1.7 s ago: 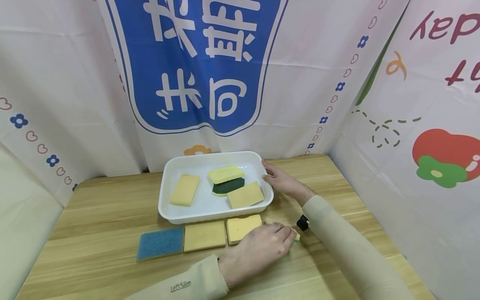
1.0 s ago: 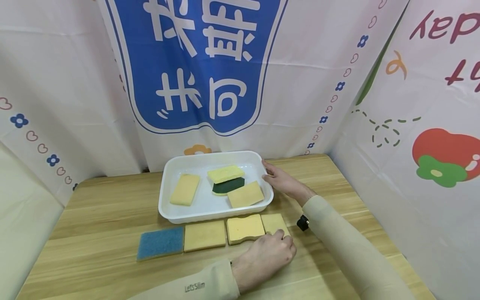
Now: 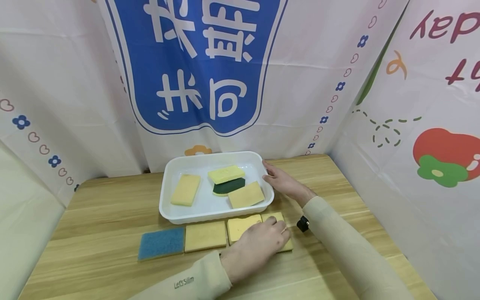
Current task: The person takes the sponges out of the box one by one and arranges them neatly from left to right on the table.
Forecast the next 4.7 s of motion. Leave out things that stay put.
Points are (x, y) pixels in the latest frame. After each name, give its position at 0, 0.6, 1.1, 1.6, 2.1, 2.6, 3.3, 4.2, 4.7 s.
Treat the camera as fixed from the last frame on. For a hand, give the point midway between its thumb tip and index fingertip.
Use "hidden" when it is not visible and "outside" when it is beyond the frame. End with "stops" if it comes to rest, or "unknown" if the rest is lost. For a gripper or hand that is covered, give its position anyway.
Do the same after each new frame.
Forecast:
left hand: (273, 236) (250, 216) (231, 202) (210, 191) (195, 187) (189, 189) (188, 195) stops

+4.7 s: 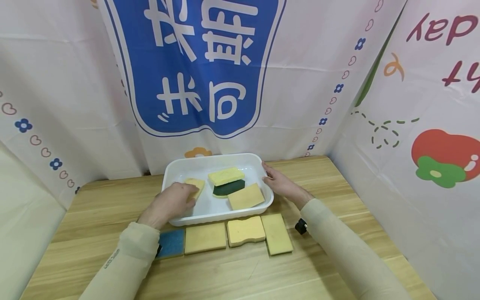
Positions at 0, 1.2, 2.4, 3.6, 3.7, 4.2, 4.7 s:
golden yellow rectangular sponge: (192, 190) (191, 194) (189, 227) (172, 275) (172, 277) (174, 278) (171, 282)
left hand: (190, 196) (187, 195) (173, 234) (157, 284) (158, 288) (172, 289) (183, 290)

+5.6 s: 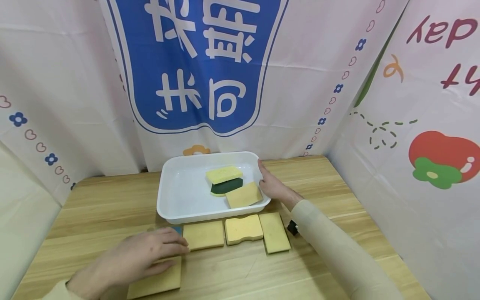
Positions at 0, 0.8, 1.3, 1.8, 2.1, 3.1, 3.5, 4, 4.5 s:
left hand: (177, 257) (195, 210) (207, 192) (214, 180) (215, 179) (214, 183) (214, 182) (214, 177) (213, 170)

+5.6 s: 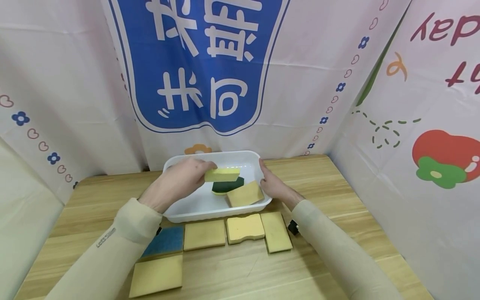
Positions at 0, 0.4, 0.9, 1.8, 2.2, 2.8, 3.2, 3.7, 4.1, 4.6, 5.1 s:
lemon yellow textured sponge: (222, 175) (218, 182) (216, 194) (217, 233) (216, 247) (209, 257) (213, 257) (219, 259) (214, 256) (211, 253) (209, 257)
left hand: (204, 174) (199, 180) (197, 193) (195, 231) (195, 244) (194, 253) (201, 257) (209, 260) (200, 262) (192, 259) (195, 266)

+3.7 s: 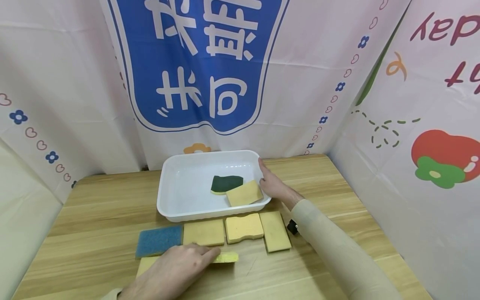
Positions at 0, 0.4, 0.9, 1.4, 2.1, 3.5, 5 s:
lemon yellow textured sponge: (218, 258) (213, 256) (210, 252) (208, 256) (208, 265) stops
left hand: (208, 259) (198, 261) (191, 258) (194, 266) (197, 275) (165, 172) (156, 176)

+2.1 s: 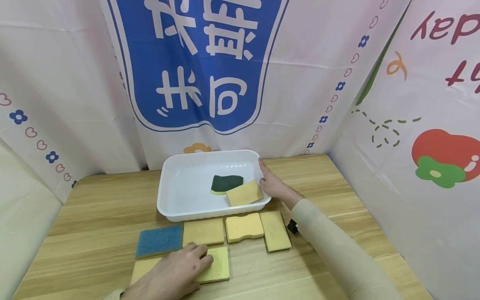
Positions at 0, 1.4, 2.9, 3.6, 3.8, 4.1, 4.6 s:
tan yellow rectangular sponge: (245, 194) (245, 194) (245, 194) (244, 195) (244, 194) (242, 189) (241, 185)
left hand: (197, 275) (165, 172) (156, 176) stops
right hand: (254, 167) (254, 167) (242, 176) (233, 197) (232, 196) (232, 190) (231, 188)

